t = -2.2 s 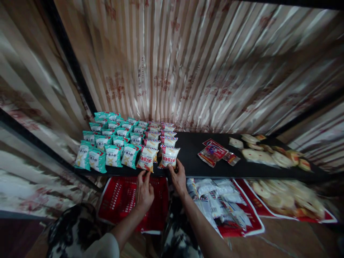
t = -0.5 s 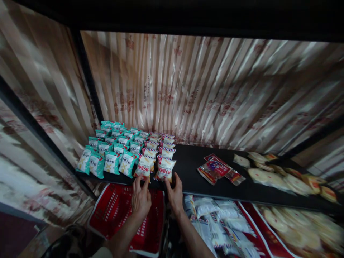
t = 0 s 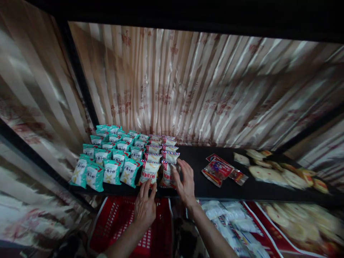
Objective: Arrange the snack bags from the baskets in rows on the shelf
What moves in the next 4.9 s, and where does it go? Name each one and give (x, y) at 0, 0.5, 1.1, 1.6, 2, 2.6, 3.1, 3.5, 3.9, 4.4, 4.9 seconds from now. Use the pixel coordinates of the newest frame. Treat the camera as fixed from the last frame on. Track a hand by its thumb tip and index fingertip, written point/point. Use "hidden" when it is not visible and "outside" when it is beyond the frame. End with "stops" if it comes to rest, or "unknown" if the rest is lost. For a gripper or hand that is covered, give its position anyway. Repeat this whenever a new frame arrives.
white and red snack bag with striped edges: (168, 175) (168, 175) (168, 175) (168, 175) (168, 175) (168, 175) (168, 175) (168, 175) (171, 175) (193, 186) (221, 211)
left hand: (148, 201)/(156, 184) (148, 199)/(156, 187) (148, 197)/(154, 185) (148, 196)/(154, 185) (151, 195)/(155, 187) (152, 195)/(155, 190) (151, 198)/(155, 191) (151, 210)/(159, 204) (155, 237)/(164, 229) outside outside
right hand: (176, 171)/(177, 161) (156, 148)/(153, 146) (153, 145)/(153, 146) (154, 141)/(154, 143) (155, 139)/(156, 140) (157, 141)/(156, 141) (164, 137)/(162, 136) (187, 173)/(189, 170) (172, 181)/(175, 173) (196, 195)/(195, 185) (229, 226)/(219, 206)

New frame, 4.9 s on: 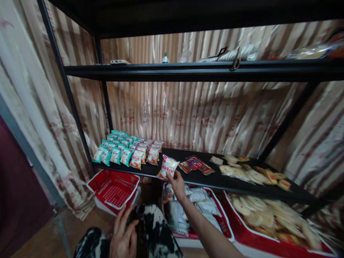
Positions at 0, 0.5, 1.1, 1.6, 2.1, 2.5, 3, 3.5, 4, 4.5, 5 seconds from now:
white and red snack bag with striped edges: (168, 168) (160, 168) (175, 174) (181, 169) (159, 166) (152, 159) (153, 159) (152, 158) stops
left hand: (130, 228)/(138, 221) (128, 245)/(135, 235) (163, 234)/(171, 229) (172, 208)/(179, 204) (155, 177)/(157, 172) (150, 169)/(150, 164) (150, 165)/(151, 160) (150, 165)/(150, 160) (150, 165)/(151, 159) (151, 165)/(151, 159) (154, 168)/(153, 162)
right hand: (168, 172)/(171, 169) (162, 172)/(164, 169) (178, 179)/(178, 175) (184, 176)/(185, 172) (159, 168)/(162, 165) (152, 161)/(156, 159) (152, 162)/(156, 159) (152, 162)/(155, 159) (152, 161)/(155, 159) (158, 156)/(157, 156) (160, 149)/(158, 150)

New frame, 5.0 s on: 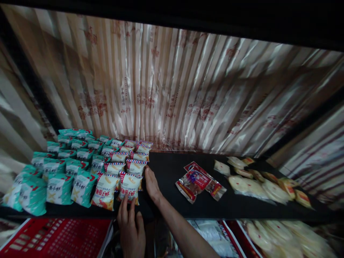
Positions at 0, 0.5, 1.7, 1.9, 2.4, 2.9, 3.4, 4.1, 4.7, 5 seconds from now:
white and red snack bag with striped edges: hidden hidden outside (188, 253) (194, 210) (172, 165) (156, 152) (156, 151) (157, 153) (158, 154)
left hand: (136, 214)/(135, 199) (143, 234)/(147, 224) outside/(170, 252) outside/(169, 234) (188, 218)/(179, 202) (170, 180)/(167, 169) (160, 166)/(157, 160) (160, 167)/(157, 161) (163, 168)/(161, 164) (165, 174)/(167, 171)
right hand: (147, 168)/(144, 164) (196, 207)/(193, 199) outside/(204, 250) outside/(202, 249) (202, 221)/(193, 208) (174, 170)/(174, 166) (159, 156)/(159, 154) (159, 155)/(161, 152) (160, 154)/(162, 151) (165, 157)/(167, 154)

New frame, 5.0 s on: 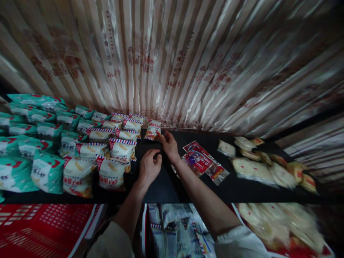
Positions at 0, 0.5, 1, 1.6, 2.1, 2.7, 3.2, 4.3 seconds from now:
white and red snack bag with striped edges: hidden hidden hidden outside (206, 251) (179, 204) (168, 172) (152, 136)
left hand: (160, 157)/(162, 153) (183, 233)/(185, 227) (168, 230)/(176, 209) outside/(189, 243) (186, 246)/(182, 214) (173, 190)/(168, 183) (159, 165)/(155, 149) (151, 159)/(153, 146)
right hand: (162, 136)/(165, 132) (207, 219)/(202, 209) (194, 228)/(189, 215) outside/(203, 247) (220, 225)/(202, 211) (188, 205)/(195, 180) (173, 168)/(170, 161) (157, 134)/(161, 131)

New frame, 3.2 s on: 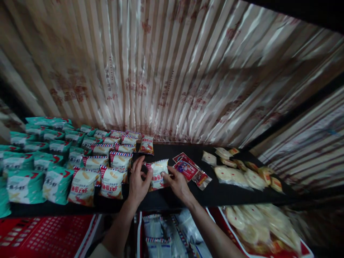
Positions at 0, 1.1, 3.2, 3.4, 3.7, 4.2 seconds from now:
white and red snack bag with striped edges: (157, 175) (146, 149) stops
white and red snack bag with striped edges: hidden hidden hidden hidden (205, 255) (181, 251)
left hand: (151, 170)/(148, 158) (145, 168)/(146, 157) outside outside/(186, 247) outside/(185, 235) (173, 238)/(171, 221)
right hand: (162, 173)/(160, 168) (150, 147)/(153, 144) unknown

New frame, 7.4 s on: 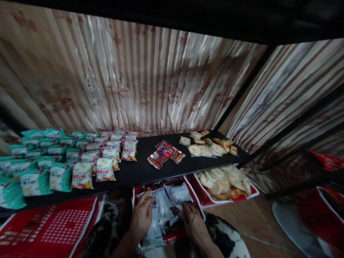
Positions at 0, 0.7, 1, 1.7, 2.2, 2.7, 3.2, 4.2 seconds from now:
white and red snack bag with striped edges: hidden (159, 197) (145, 195) (136, 159) (130, 155) (130, 155) (128, 157) (128, 157)
left hand: (147, 204)/(156, 201) (149, 205)/(150, 196) (136, 201)/(140, 194) (133, 178)/(132, 179) (127, 170)/(127, 162) (128, 170)/(129, 161) (131, 184)/(134, 176) (153, 220)/(154, 203)
right hand: (186, 214)/(181, 203) (171, 191)/(167, 183) unknown

